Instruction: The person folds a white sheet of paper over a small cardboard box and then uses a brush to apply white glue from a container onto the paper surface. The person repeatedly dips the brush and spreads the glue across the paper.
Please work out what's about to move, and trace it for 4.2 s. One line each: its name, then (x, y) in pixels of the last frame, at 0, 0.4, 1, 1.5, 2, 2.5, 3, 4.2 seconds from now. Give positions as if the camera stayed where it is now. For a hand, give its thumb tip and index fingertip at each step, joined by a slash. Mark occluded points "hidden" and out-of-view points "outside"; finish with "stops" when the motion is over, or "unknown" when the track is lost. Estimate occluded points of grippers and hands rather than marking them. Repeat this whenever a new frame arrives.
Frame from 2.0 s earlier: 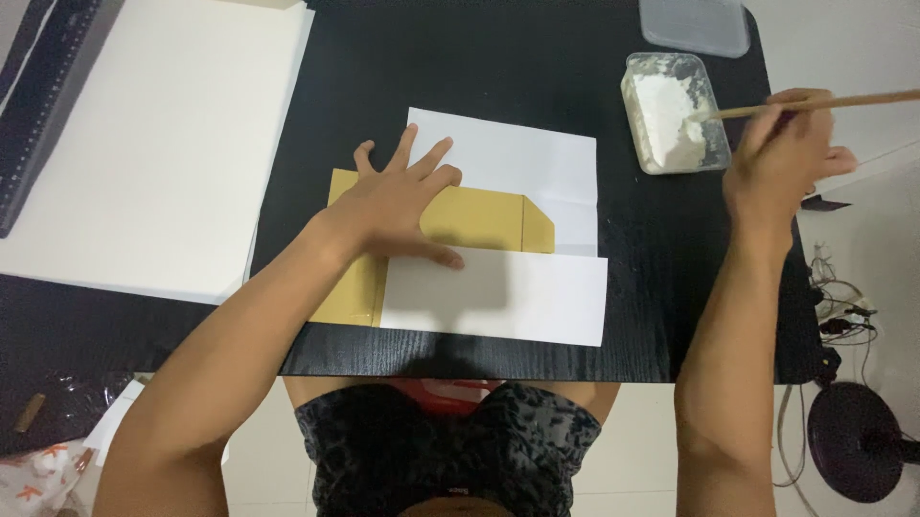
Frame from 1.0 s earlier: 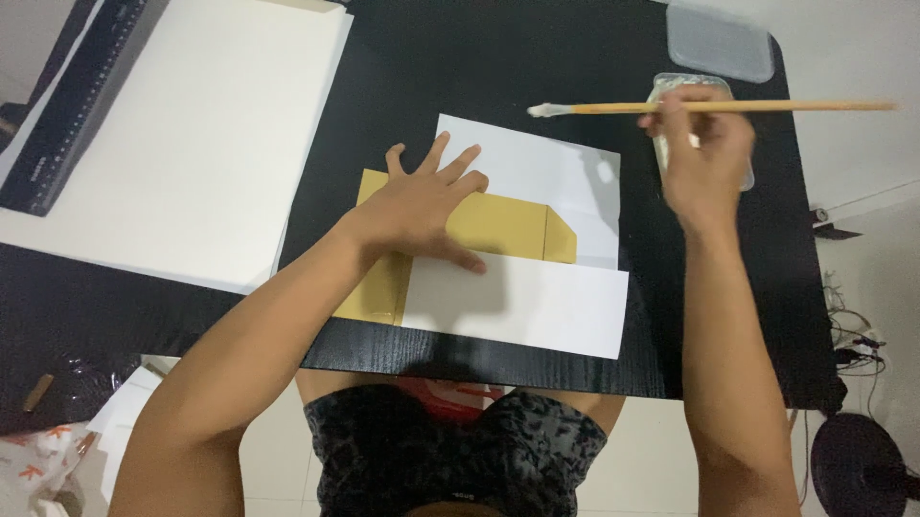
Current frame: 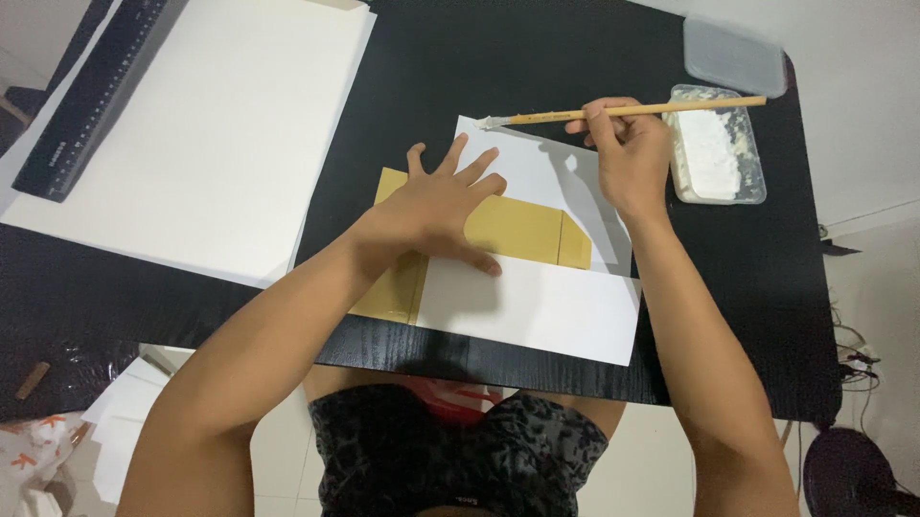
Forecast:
long wooden glue brush: (622, 111) (639, 117) (661, 132) (679, 142) (696, 147) (704, 156) (722, 163) (744, 191)
right hand: (592, 102)/(579, 114) (605, 107)/(593, 120) (623, 125)/(615, 122) (639, 140)/(629, 135) (656, 145)/(643, 139) (669, 142)/(653, 142) (684, 154)/(673, 148) (709, 178)/(698, 176)

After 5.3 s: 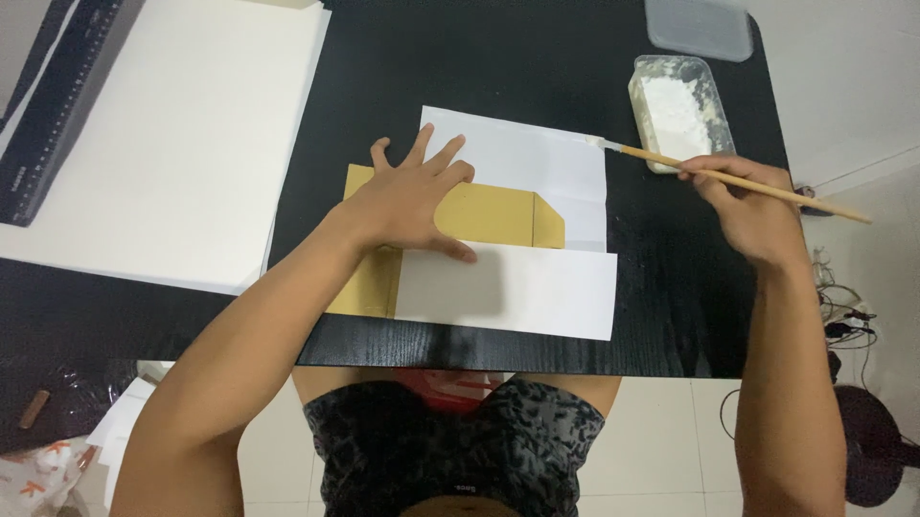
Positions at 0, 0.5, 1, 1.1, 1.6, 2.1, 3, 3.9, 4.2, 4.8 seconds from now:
long wooden glue brush: (727, 178) (841, 144) (843, 129) (838, 130) (833, 127) (833, 124) (843, 118) (680, 91) (621, 97) (571, 90)
right hand: (697, 174)/(679, 170) (823, 132)/(815, 135) (809, 125)/(785, 149) (796, 128)/(780, 145) (785, 129)/(773, 131) (780, 128)/(776, 125) (792, 122)/(789, 126) (653, 90)/(648, 89) (595, 103)/(591, 95) (533, 90)/(534, 99)

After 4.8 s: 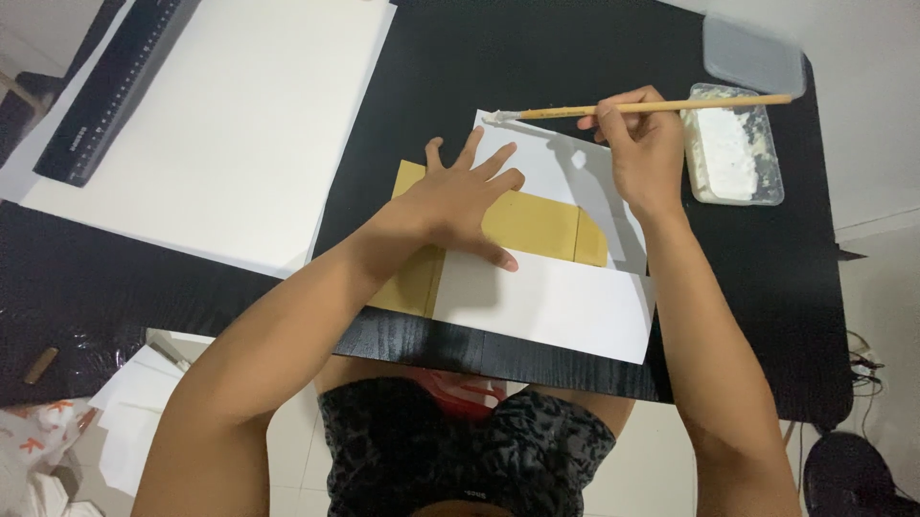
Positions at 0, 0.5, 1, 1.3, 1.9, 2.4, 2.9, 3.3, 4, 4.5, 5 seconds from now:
long wooden glue brush: (640, 106) (648, 113) (672, 127) (683, 135) (694, 146) (705, 155) (724, 169) (735, 180) (755, 190) (766, 205) (774, 222)
right hand: (601, 101)/(600, 110) (606, 108)/(606, 117) (625, 121)/(626, 127) (636, 129)/(634, 131) (651, 134)/(643, 133) (663, 150)/(656, 139) (677, 164)/(672, 151) (689, 167)/(681, 161) (709, 179)/(702, 177) (728, 194)/(718, 193) (737, 211)/(726, 214)

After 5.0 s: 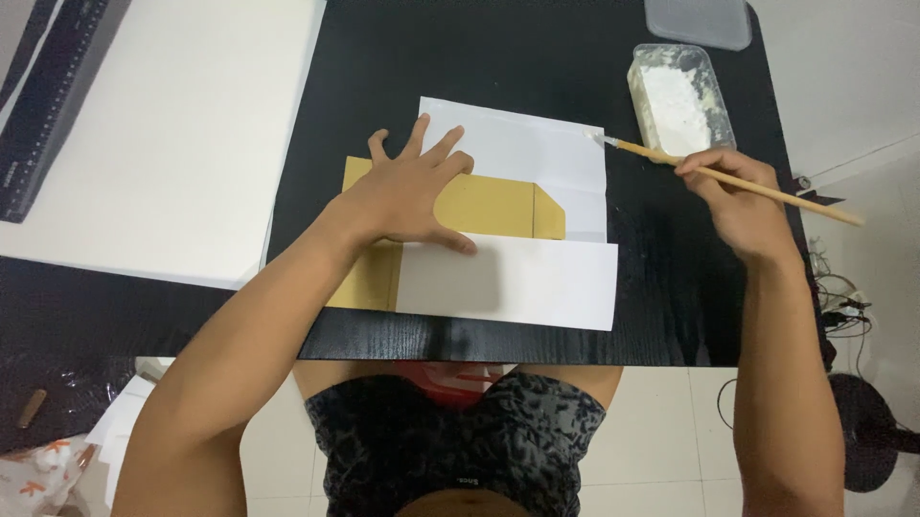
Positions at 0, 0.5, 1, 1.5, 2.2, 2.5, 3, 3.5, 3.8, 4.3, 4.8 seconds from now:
long wooden glue brush: (724, 177) (730, 184) (849, 129) (846, 124) (825, 115) (828, 109) (800, 85) (609, 70) (629, 78) (662, 91) (718, 92)
right hand: (688, 170)/(678, 175) (696, 180)/(686, 184) (836, 121)/(825, 125) (800, 123)/(788, 122) (787, 120)/(774, 114) (785, 118)/(771, 109) (771, 68)/(766, 79) (564, 76)/(562, 79) (587, 86)/(579, 86) (616, 99)/(612, 99) (665, 100)/(655, 102)

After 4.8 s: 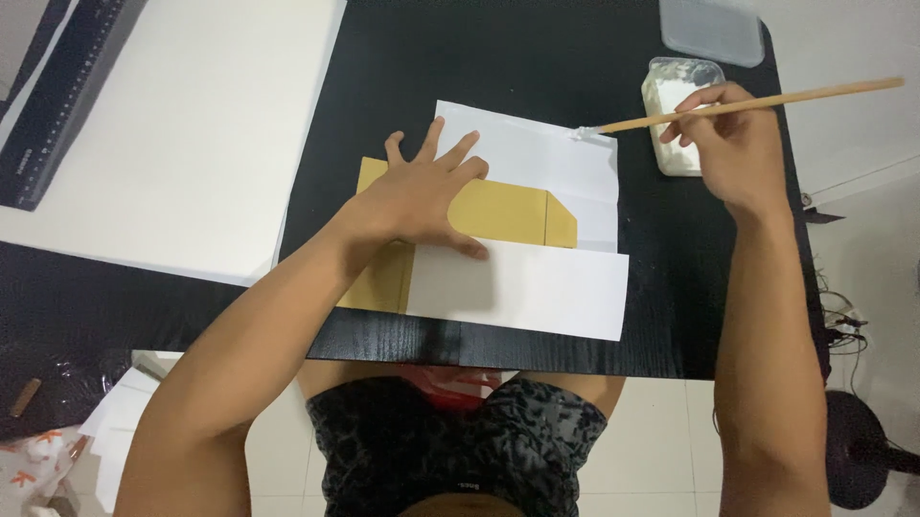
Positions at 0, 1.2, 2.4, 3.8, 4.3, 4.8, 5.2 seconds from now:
long wooden glue brush: (739, 106) (765, 112) (786, 114) (770, 98) (766, 91) (769, 83) (771, 85)
right hand: (685, 112)/(675, 114) (713, 121)/(703, 122) (742, 117)/(736, 122) (726, 102)/(719, 103) (719, 94)/(713, 97) (721, 89)/(717, 95) (714, 107)/(704, 105)

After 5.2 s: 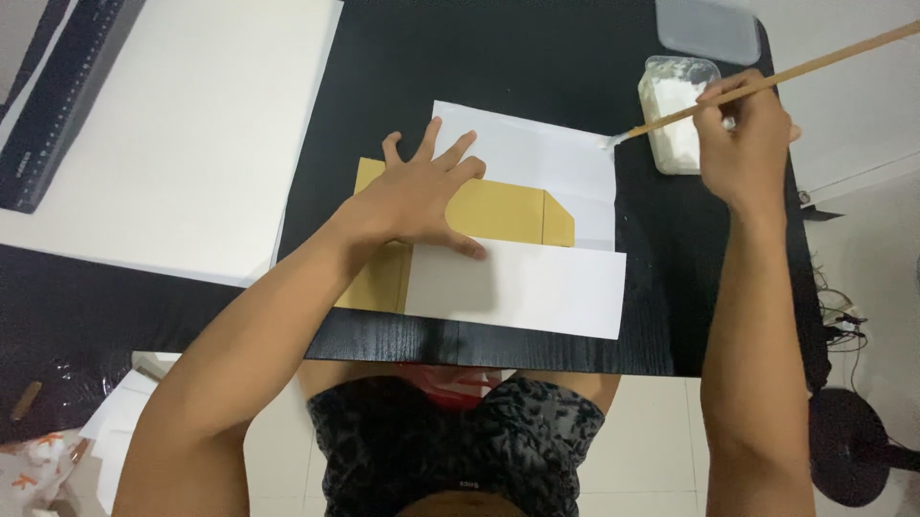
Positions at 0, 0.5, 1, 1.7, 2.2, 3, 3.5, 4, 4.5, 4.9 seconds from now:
long wooden glue brush: (765, 83) (762, 80) (704, 81) (835, 105) (836, 110) (844, 111) (705, 91) (694, 85) (653, 77) (695, 76)
right hand: (708, 106)/(699, 103) (703, 103)/(694, 105) (649, 93)/(646, 96) (800, 113)/(794, 109) (800, 113)/(793, 115) (811, 115)/(804, 111) (658, 101)/(650, 100) (642, 93)/(636, 100) (604, 87)/(597, 91) (646, 82)/(641, 84)

